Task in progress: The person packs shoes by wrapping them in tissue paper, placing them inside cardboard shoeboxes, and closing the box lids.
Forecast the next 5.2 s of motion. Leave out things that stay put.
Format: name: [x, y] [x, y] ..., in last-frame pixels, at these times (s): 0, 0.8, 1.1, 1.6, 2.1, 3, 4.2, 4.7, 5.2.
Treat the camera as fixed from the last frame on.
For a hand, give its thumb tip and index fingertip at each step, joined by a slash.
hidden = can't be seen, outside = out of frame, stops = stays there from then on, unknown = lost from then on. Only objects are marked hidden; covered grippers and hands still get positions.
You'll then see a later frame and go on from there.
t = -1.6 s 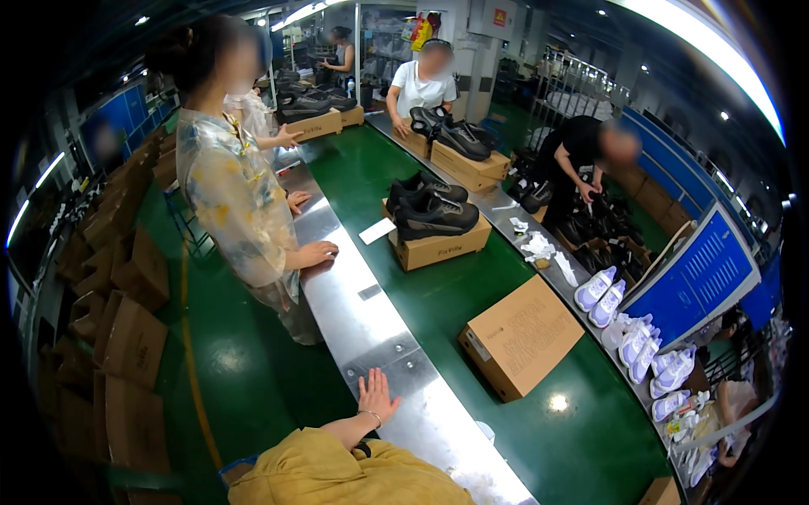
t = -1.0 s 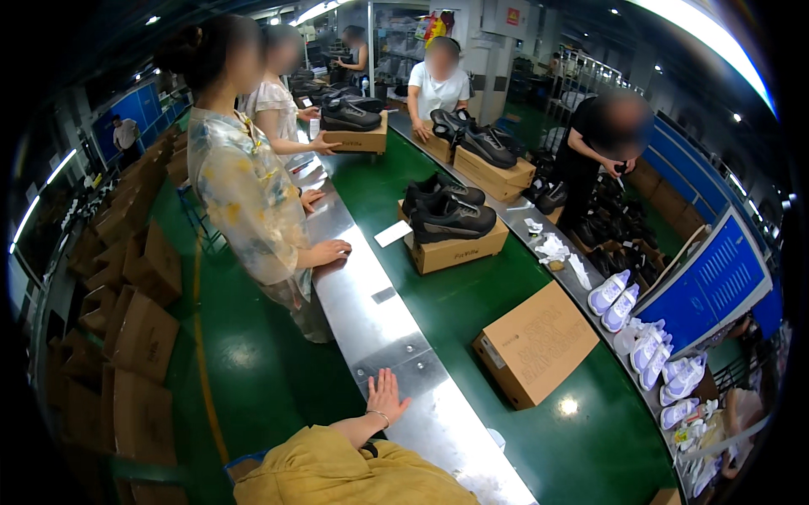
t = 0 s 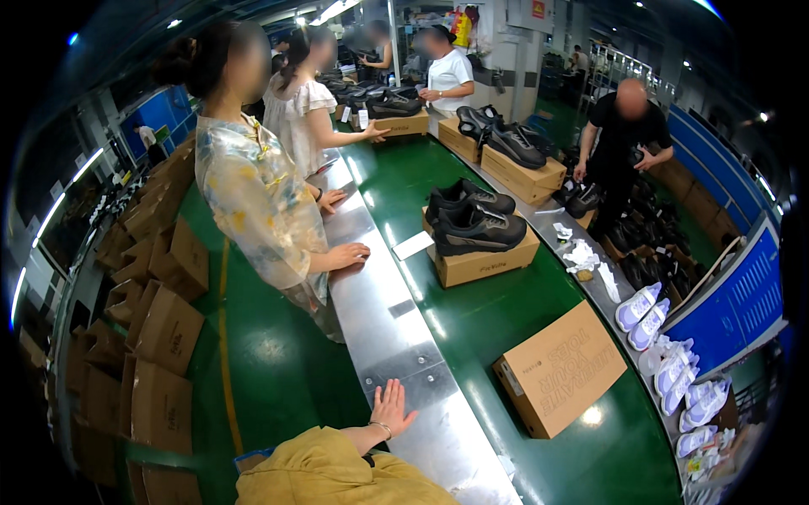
left hand: [415, 413]/[400, 386] [427, 414]/[416, 382] [426, 419]/[420, 383] [426, 421]/[423, 387] [426, 422]/[422, 386] [421, 420]/[418, 383] [421, 415]/[420, 382] [425, 412]/[417, 381] [421, 385]/[406, 365]

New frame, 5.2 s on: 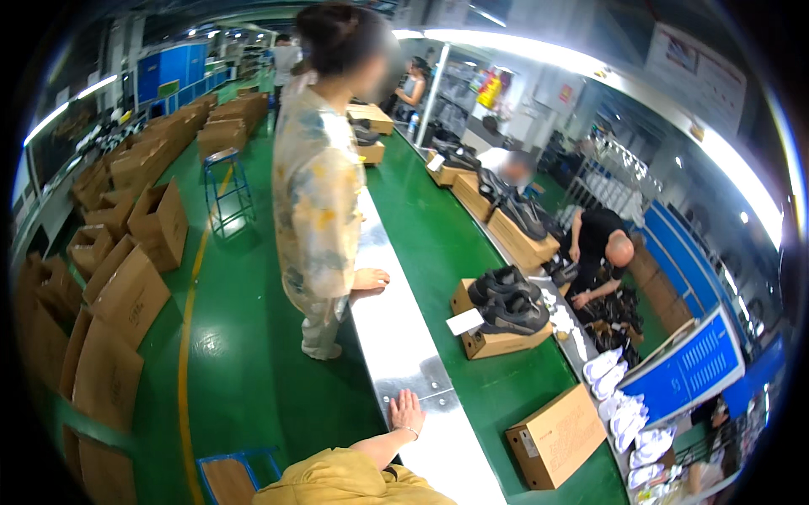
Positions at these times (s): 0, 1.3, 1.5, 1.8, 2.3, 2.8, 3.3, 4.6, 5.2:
black sneaker (left foot): [501, 285] [501, 285] [501, 285] [501, 285] [501, 285] [501, 285] [508, 327] [538, 346] [514, 369]
black sneaker with white hang tag: [512, 314] [512, 314] [512, 314] [512, 314] [512, 314] [512, 314] [530, 353] [569, 362] [546, 389]
brown cardboard shoebox: [499, 331] [499, 331] [499, 331] [499, 331] [499, 331] [499, 340] [506, 349] [537, 358] [525, 371]
left hand: [428, 414]/[415, 396] [407, 411]/[391, 392] [414, 410]/[399, 391] [408, 409]/[392, 389] [414, 388]/[406, 375] [486, 354]/[471, 352] [506, 390]/[494, 383] [518, 386]/[525, 365] [495, 359]/[487, 362]

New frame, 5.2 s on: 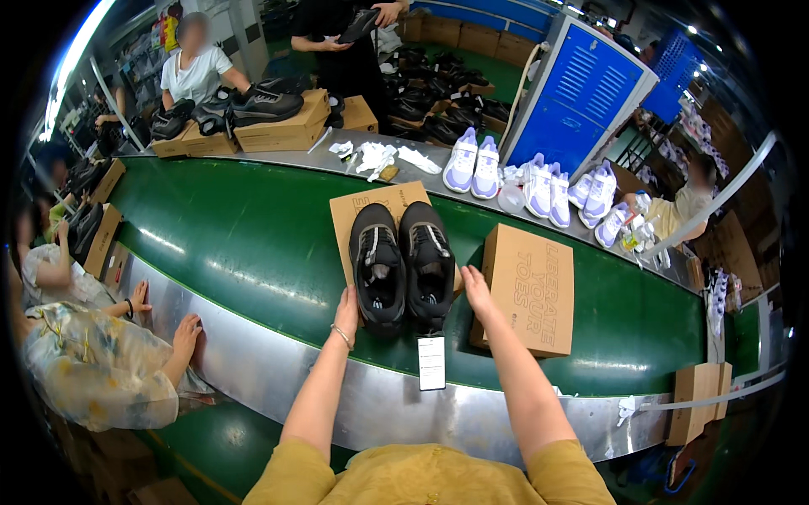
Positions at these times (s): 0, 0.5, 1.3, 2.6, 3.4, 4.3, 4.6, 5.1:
black sneaker (left foot): [378, 264] [405, 325] [422, 337] [489, 336] [489, 336] [489, 336] [489, 336] [470, 337]
black sneaker with white hang tag: [427, 263] [457, 335] [463, 338] [492, 341] [497, 341] [505, 344] [518, 344] [534, 356]
brown cardboard shoebox: [394, 246] [427, 285] [491, 308] stops
left hand: [349, 279]/[350, 279] [358, 328]/[367, 329] [423, 295]/[419, 293] [486, 319]/[474, 299] [480, 319]/[473, 306] [491, 328]/[484, 313] [476, 318]/[468, 299] [428, 331]/[416, 312]
right hand: [460, 269]/[464, 267] [485, 349]/[482, 346] [468, 308]/[471, 303] [489, 308]/[493, 300] [501, 317]/[503, 301] [512, 320]/[514, 305] [523, 340]/[525, 324] [459, 380]/[471, 353]

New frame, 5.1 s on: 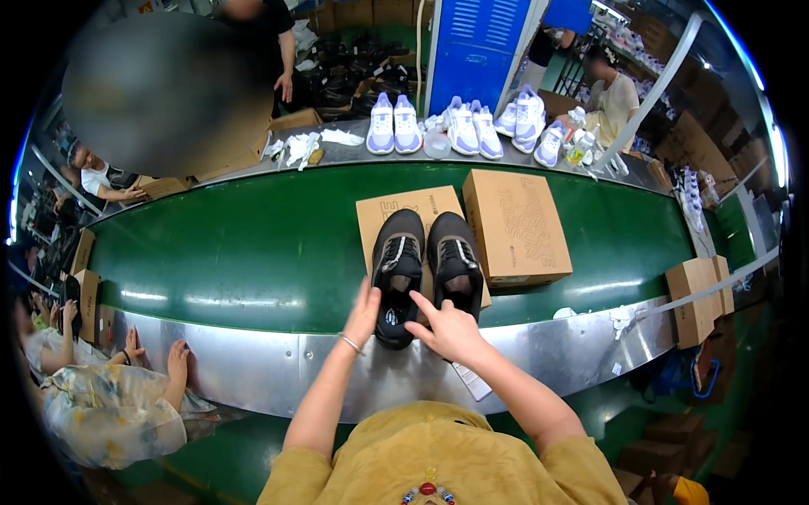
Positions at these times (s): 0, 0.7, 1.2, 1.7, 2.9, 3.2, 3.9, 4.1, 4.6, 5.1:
black sneaker (left foot): [397, 275] [405, 292] [412, 282] [419, 280] [443, 271] [520, 358] [541, 341] stops
black sneaker with white hang tag: [455, 266] [455, 266] [455, 266] [455, 266] [499, 268] [566, 346] [580, 338] stops
brown cardboard shoebox: [420, 247] [420, 247] [420, 247] [420, 247] [420, 247] [453, 258] [460, 257] [457, 257] [416, 230] [373, 235]
left hand: [376, 289]/[365, 277] [401, 262]/[397, 255] [410, 252]/[402, 254] [417, 257]/[411, 263] [401, 294]/[394, 287] [416, 303]/[396, 302] [420, 306]/[401, 300] [419, 313]/[400, 303] [386, 324]/[351, 292] [368, 317]/[343, 293]
right hand: [416, 328]/[421, 298] [432, 287]/[428, 255] [422, 250]/[422, 233] [431, 253]/[427, 238] [470, 296]/[480, 267] [554, 381]/[560, 368] [537, 290]/[543, 286] [501, 290]/[506, 295] [435, 296]/[445, 272] [402, 277]/[405, 266]

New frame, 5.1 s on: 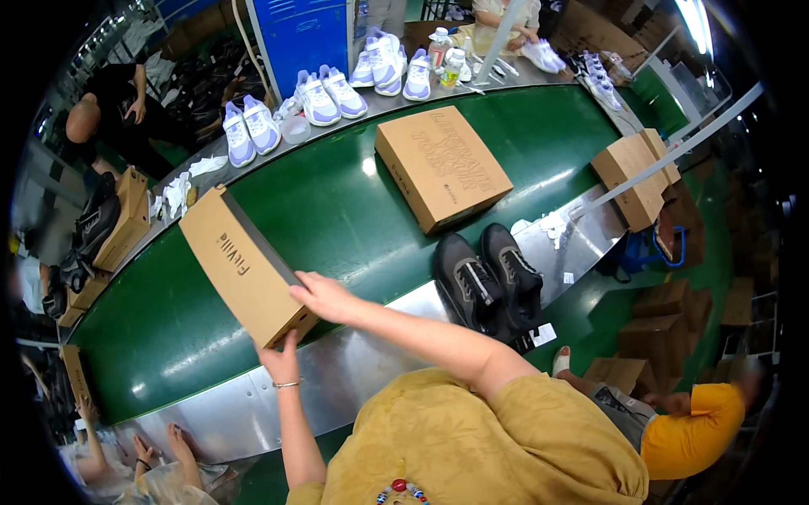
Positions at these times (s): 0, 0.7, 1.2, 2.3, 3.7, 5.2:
brown cardboard shoebox: [248, 266] [230, 282] [236, 281] [264, 287] [285, 286] [311, 270]
white tissue paper sheet: hidden hidden hidden [316, 249] [331, 218] [327, 234]
left hand: [292, 334]/[262, 321] [259, 314]/[215, 313] [252, 308]/[211, 311] [192, 377]/[197, 369] [346, 313]/[337, 317] [240, 337]/[240, 333]
right hand: [295, 289]/[298, 273] [266, 327]/[256, 300] [257, 323]/[249, 294] [383, 254]/[384, 237] [407, 172]/[398, 169] [478, 187]/[476, 192]

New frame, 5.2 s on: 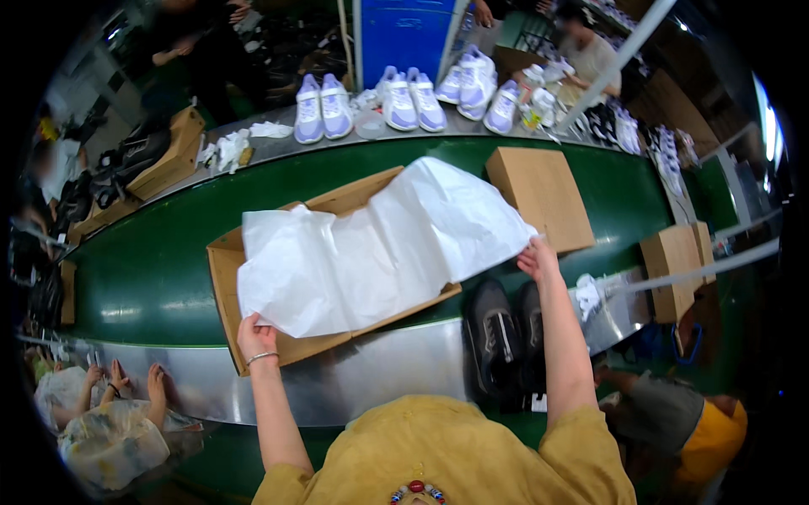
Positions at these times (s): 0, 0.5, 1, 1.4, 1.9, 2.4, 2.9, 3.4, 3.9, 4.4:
black sneaker (left foot): [492, 341] [489, 337] [484, 353] [383, 342] [365, 386] [364, 387] [365, 372] [355, 387] [335, 372] [321, 360]
brown cardboard shoebox: [344, 271] [340, 270] [343, 306] [343, 306] [343, 306] [343, 306] [343, 306] [343, 306] [343, 306] [368, 263]
white tissue paper sheet: [377, 252] [377, 282] stops
left hand: [254, 315]/[254, 311] [238, 324]/[235, 325] [388, 344]/[367, 313] [335, 343]/[383, 325] [326, 386]/[365, 352] [320, 387]/[364, 355] stops
right hand: [529, 239]/[525, 242] [486, 348]/[520, 319] [505, 360]/[535, 324] [443, 409]/[454, 352] [425, 408]/[417, 397] [425, 421]/[414, 415] [424, 443]/[419, 403] [412, 431]/[393, 417] [447, 435]/[421, 438] [423, 323]/[415, 290]

